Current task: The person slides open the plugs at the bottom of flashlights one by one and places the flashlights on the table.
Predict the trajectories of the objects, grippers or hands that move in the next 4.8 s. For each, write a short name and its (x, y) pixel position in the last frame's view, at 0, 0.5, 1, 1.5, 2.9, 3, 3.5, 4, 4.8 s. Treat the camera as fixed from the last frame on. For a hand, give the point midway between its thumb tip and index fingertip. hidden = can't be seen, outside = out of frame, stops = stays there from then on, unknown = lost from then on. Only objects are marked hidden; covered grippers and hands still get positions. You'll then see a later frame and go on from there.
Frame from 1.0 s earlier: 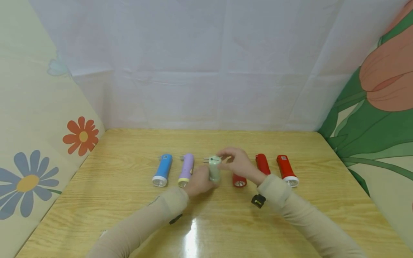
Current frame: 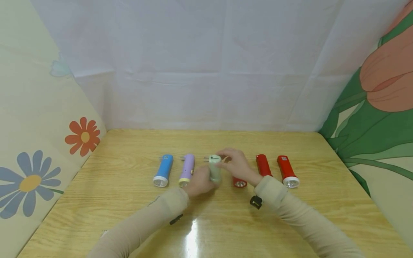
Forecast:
right hand: (217, 161) (217, 157) (217, 156) (218, 153) (217, 152) (218, 153) (218, 155) (216, 158) (215, 159)

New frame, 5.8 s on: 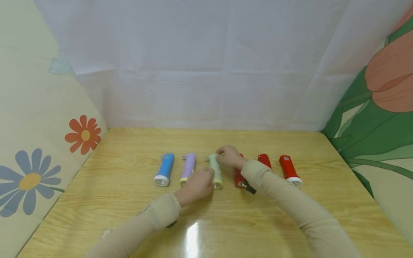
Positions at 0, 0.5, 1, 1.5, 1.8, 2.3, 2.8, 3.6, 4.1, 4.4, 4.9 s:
left hand: (211, 184) (219, 178) (219, 180) (222, 177) (227, 176) (233, 176) (237, 176) (243, 180) stops
right hand: (218, 156) (222, 157) (233, 162) (245, 165) (251, 165) (252, 163) (248, 157) (241, 153) (237, 153) (237, 155) (237, 157)

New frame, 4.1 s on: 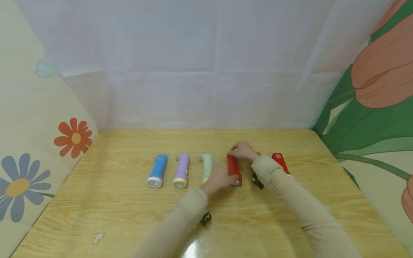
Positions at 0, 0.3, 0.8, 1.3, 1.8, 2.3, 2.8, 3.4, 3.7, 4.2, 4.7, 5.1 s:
right hand: (230, 152) (230, 154) (230, 156) (234, 152) (234, 149) (235, 146) (234, 145) (237, 148) (238, 149) (239, 154) (242, 152) (246, 151)

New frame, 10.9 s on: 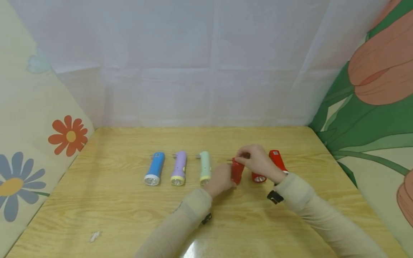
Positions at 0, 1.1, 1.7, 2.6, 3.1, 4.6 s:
right hand: (238, 161) (241, 162) (241, 161) (241, 156) (241, 155) (241, 149)

